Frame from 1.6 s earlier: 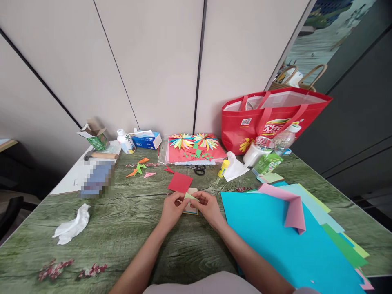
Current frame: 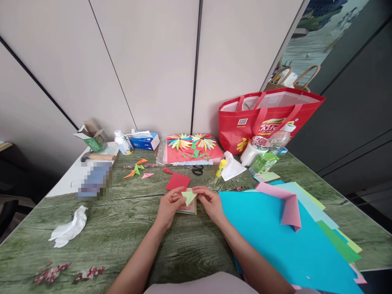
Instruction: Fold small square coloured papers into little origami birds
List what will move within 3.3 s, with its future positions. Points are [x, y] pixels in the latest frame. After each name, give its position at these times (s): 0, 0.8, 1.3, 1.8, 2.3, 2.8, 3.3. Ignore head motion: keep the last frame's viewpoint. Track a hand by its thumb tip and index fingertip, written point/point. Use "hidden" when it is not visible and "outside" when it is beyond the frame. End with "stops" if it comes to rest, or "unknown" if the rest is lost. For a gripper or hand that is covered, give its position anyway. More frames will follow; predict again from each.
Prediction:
light green folded origami paper: [189, 197] [186, 194] [186, 194] [184, 196] [183, 200] [187, 206] [189, 201]
left hand: [187, 197]/[186, 189] [189, 198]/[189, 197] [190, 199]/[189, 200] [188, 199]/[187, 199] [185, 201]/[183, 197] [189, 206]/[189, 202] [190, 199]/[187, 201]
right hand: [198, 194]/[193, 194] [192, 200]/[192, 194] [192, 200]/[189, 196] [191, 200]/[189, 197] [192, 202]/[189, 200] [191, 203]/[191, 208] [192, 199]/[192, 203]

